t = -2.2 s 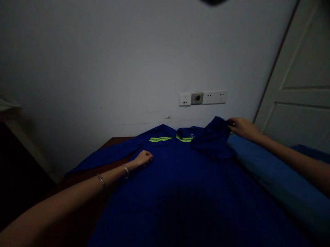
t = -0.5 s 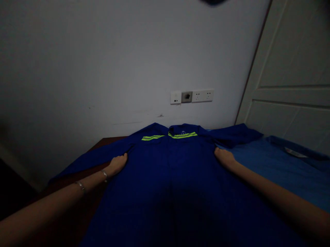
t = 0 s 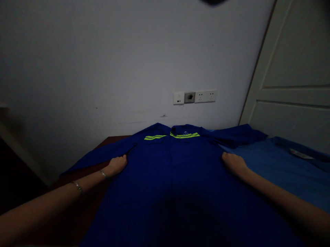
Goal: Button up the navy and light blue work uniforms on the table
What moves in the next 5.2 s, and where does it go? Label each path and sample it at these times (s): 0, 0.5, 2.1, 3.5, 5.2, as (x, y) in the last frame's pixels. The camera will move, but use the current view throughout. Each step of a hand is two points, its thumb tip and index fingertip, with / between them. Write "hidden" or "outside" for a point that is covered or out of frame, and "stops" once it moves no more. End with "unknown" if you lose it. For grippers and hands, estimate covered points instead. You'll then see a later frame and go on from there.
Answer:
navy work jacket with reflective stripes: (173, 174) (172, 181) (169, 177) (170, 165) hidden
left hand: (126, 160)/(124, 160) (113, 184)/(110, 190) outside (170, 129)/(171, 134) unknown
right hand: (226, 158)/(225, 159) (257, 191)/(244, 182) (169, 156)/(171, 146) (166, 151)/(167, 146) (126, 156)/(125, 152)

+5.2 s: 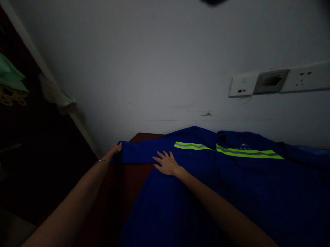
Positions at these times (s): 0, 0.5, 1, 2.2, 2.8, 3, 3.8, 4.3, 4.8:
navy work jacket with reflective stripes: hidden hidden (227, 223) (227, 231) (227, 231) (227, 231) (207, 179) (203, 177) (205, 176)
right hand: (154, 165)/(153, 157) (152, 169)/(153, 159) (216, 156)/(214, 146) (285, 189)/(282, 175) (289, 193)/(279, 171) outside/(315, 172) outside outside outside

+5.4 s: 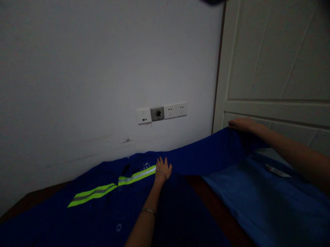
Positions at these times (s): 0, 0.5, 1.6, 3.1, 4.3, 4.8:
navy work jacket with reflective stripes: (119, 226) (120, 225) outside outside (121, 244) (121, 244)
left hand: (171, 164)/(165, 158) (185, 167)/(181, 159) (181, 171)/(183, 165) outside/(97, 229) (111, 163)/(106, 171) (112, 171)/(112, 172)
right hand: (228, 128)/(231, 127) (228, 138)/(226, 140) (182, 171)/(180, 165) (173, 189)/(172, 177) (147, 158)/(147, 158) (143, 158)/(147, 159)

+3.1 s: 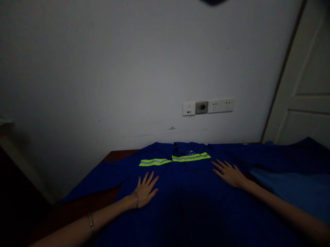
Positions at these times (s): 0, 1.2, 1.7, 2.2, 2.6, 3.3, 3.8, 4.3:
navy work jacket with reflective stripes: (178, 200) (176, 190) (175, 189) (175, 189) (176, 189) (176, 189) (176, 191) (175, 188)
left hand: (158, 190)/(159, 177) (160, 141)/(157, 146) (161, 147)/(161, 148) (166, 143)/(161, 145) (163, 142)/(165, 141) (169, 136)/(168, 136) (163, 131)/(162, 129) unknown
right hand: (214, 171)/(212, 163) (187, 144)/(186, 145) (184, 143)/(185, 145) (181, 143)/(185, 145) (183, 143)/(184, 142) (180, 139)/(182, 141) (182, 133)/(183, 134) (182, 137)/(182, 137)

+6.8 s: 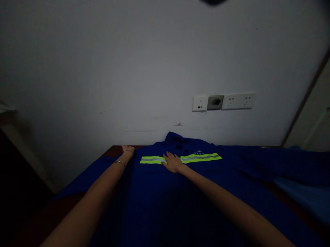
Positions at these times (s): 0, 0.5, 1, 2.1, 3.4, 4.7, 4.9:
navy work jacket with reflective stripes: (179, 200) (179, 202) (178, 202) (181, 202) (181, 200) (179, 191) (179, 190)
left hand: (135, 153)/(133, 151) (158, 150)/(161, 148) (152, 152)/(147, 148) (80, 176)/(78, 183) (107, 160)/(103, 160) (211, 152)/(207, 144) (209, 152)/(206, 145)

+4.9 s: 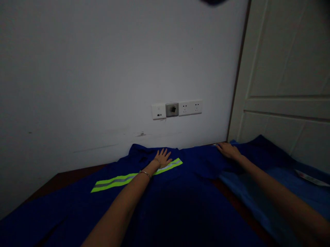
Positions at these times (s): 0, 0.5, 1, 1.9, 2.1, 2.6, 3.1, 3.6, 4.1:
navy work jacket with reflective stripes: (142, 214) (141, 212) hidden hidden (142, 208) (142, 208) (142, 213) (142, 217) (140, 235)
left hand: (172, 160)/(171, 153) (171, 159)/(170, 154) (171, 159)/(170, 153) (201, 163)/(202, 156) (201, 160)/(198, 153) (204, 164)/(198, 153) (216, 187)/(216, 174) unknown

